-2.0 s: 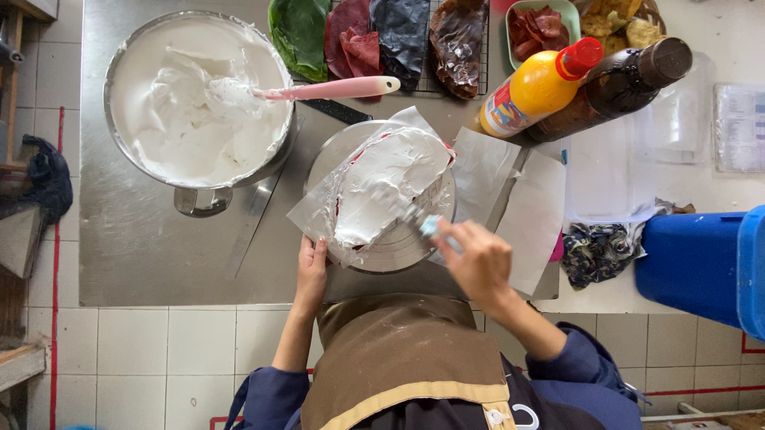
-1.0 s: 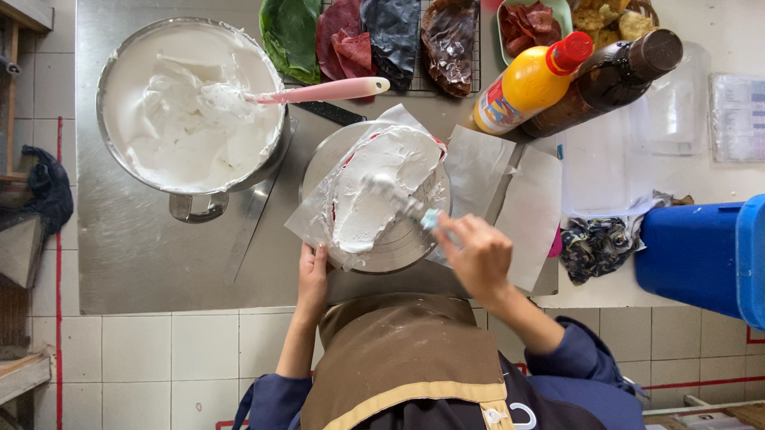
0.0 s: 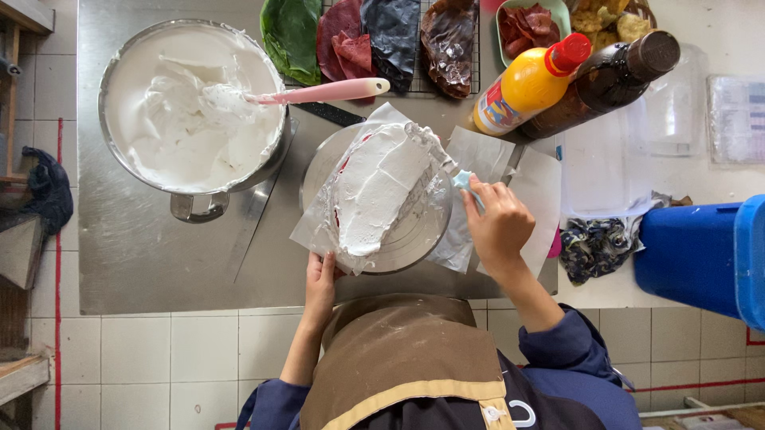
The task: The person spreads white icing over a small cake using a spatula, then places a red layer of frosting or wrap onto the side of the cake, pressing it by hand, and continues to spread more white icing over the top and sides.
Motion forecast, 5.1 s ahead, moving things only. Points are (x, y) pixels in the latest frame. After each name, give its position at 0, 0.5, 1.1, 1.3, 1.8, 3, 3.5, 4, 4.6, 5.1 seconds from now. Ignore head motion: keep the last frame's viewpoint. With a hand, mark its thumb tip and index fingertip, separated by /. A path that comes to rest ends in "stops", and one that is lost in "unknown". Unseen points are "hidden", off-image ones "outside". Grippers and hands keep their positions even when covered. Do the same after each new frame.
small metal icing spatula with light blue handle: (453, 171) (420, 212) (394, 239) (403, 186) (397, 205) (399, 205) (386, 211) (379, 230) (392, 214) (388, 201)
left hand: (330, 253)/(336, 244) (332, 255)/(335, 241) (329, 250)/(331, 234) (328, 250)/(333, 237) (327, 248)/(330, 231) (320, 238)/(324, 224) (312, 223)/(319, 212) (310, 226)/(317, 212) (311, 223)/(318, 211) (312, 230)/(316, 213)
right hand: (463, 191)/(472, 181) (433, 223)/(441, 210) (418, 246)/(413, 233) (425, 200)/(423, 184) (421, 214)/(425, 204) (424, 215)/(423, 203) (411, 217)/(408, 205) (405, 236)/(406, 223) (416, 225)/(414, 210) (410, 215)/(409, 198)

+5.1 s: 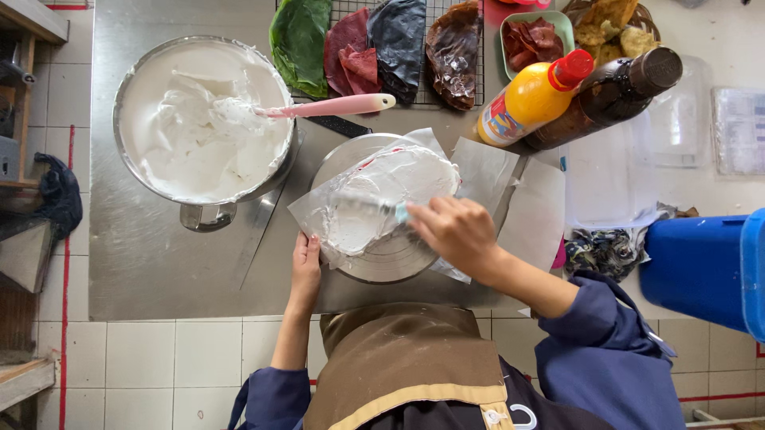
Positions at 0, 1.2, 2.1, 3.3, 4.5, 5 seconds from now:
small metal icing spatula with light blue handle: (390, 209) (400, 206) (440, 194) (415, 209) (443, 202) (449, 171)
left hand: (314, 236)/(318, 219) (327, 252)/(332, 238) (327, 252)/(334, 242) (322, 244)/(328, 229) (326, 251)/(334, 238) (328, 251)/(336, 240)
right hand: (412, 223)/(410, 205) (419, 218)/(428, 215) (457, 212)/(464, 203) (435, 219)/(435, 205) (456, 216)/(464, 213) (463, 190)/(472, 181)

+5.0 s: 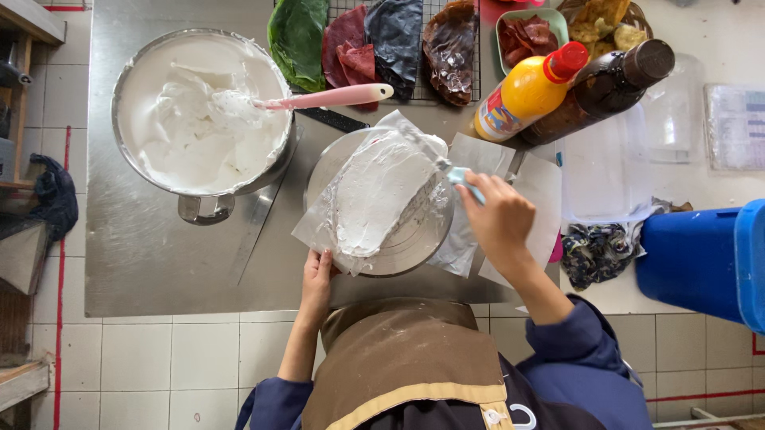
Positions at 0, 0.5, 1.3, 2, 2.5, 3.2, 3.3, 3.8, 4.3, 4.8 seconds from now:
small metal icing spatula with light blue handle: (446, 167) (423, 160) (384, 277) (463, 126) (465, 111) stops
half-round layered cake with white icing: (382, 186) (382, 186) (383, 188) (378, 197) (377, 191) (376, 188) (375, 188) (386, 181) (393, 179) (401, 191)
red half-round crepe layer: (356, 61) (356, 61) (356, 61) (356, 61) (356, 61) (356, 61) (356, 61) (362, 51) (386, 8) (468, 62)
left hand: (327, 249)/(335, 238) (327, 247)/(335, 238) (323, 248)/(330, 235) (339, 260)/(362, 256) (345, 260)/(370, 252) (304, 248)/(329, 236) (298, 244)/(324, 231) (290, 228)/(310, 211) (306, 224)/(311, 204) (385, 224)/(343, 167)
right hand: (460, 185)/(469, 177) (436, 171)/(450, 169) (412, 284)/(409, 270) (471, 145)/(472, 147) (461, 133)/(470, 130) (457, 134)/(470, 136) (460, 129)/(475, 119) (387, 74)/(367, 40) (415, 9)/(414, 7) (462, 61)/(466, 46)

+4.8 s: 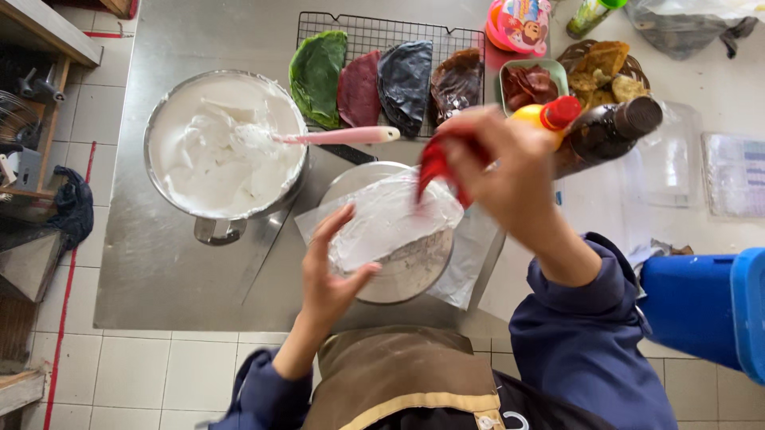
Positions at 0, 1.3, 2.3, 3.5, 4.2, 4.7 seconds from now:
red half-round crepe layer: (447, 165) (389, 183) (384, 216) (390, 230) (392, 227) (398, 231)
left hand: (381, 263)/(345, 210) (325, 202)/(324, 191) (337, 249)/(341, 241) (325, 266)/(334, 250) (375, 249)/(362, 210) (413, 253)/(406, 212)
right hand: (454, 130)/(457, 120) (446, 162)/(437, 155) (442, 207)/(438, 199) (449, 264)/(439, 249) (392, 284)/(404, 235) (415, 183)/(412, 159)

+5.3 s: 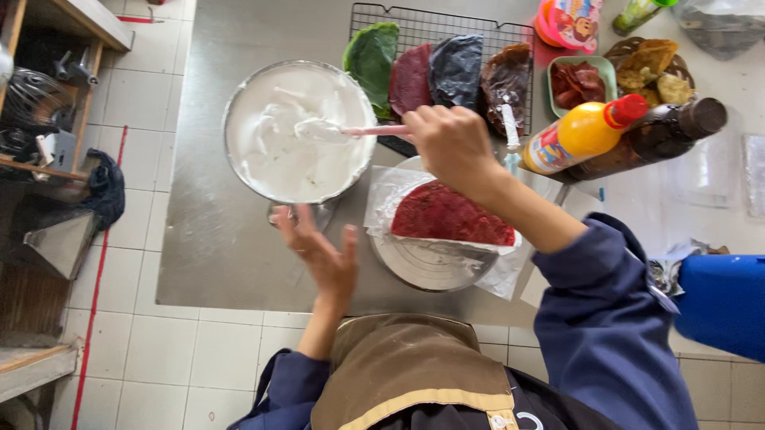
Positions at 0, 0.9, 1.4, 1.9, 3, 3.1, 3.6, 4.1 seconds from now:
small metal icing spatula with light blue handle: (513, 147) (513, 147) (513, 147) (513, 147) (522, 136) (520, 136) (529, 154) (502, 239)
pink silicone spatula: (368, 130) (389, 152) (452, 183) (522, 246) (393, 97) stops
half-round layered cake with white icing: (449, 220) (449, 220) (449, 220) (449, 220) (449, 220) (449, 220) (485, 224) (471, 220)
round metal cake turntable: (438, 225) (438, 225) (438, 225) (451, 231) (451, 234) (453, 233) (453, 231) (448, 226)
left hand: (354, 227)/(310, 202) (317, 201)/(263, 182) (315, 201)/(260, 179) (379, 236)/(382, 223) (385, 251)/(390, 247) (386, 252)/(390, 249) (385, 255)/(388, 253) (385, 269)/(386, 254)
right hand: (408, 133)/(417, 131) (400, 152)/(424, 147) (493, 207)/(495, 204) (548, 279)/(556, 286) (509, 147)/(516, 139) (500, 162)/(520, 139) (523, 184)/(541, 171) (509, 266)/(514, 259)

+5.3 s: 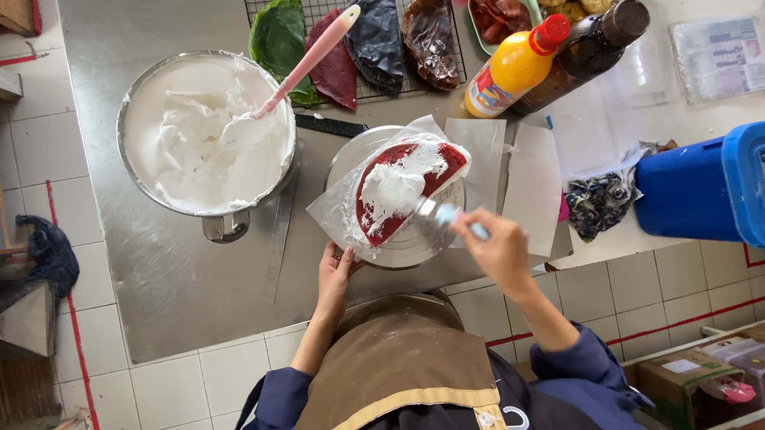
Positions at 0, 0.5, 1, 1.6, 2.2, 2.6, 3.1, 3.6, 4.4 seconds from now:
small metal icing spatula with light blue handle: (434, 210) (427, 217) (422, 219) (412, 236) (415, 234) (411, 179) (442, 202) (436, 195) (451, 185)
right hand: (448, 233)/(450, 232) (452, 224)/(463, 232) (437, 241)/(444, 239) (427, 250)/(432, 246) (442, 232)/(453, 235) (434, 181)/(444, 175) (463, 216)/(468, 209) (450, 214)/(456, 210) (464, 209)/(473, 208)

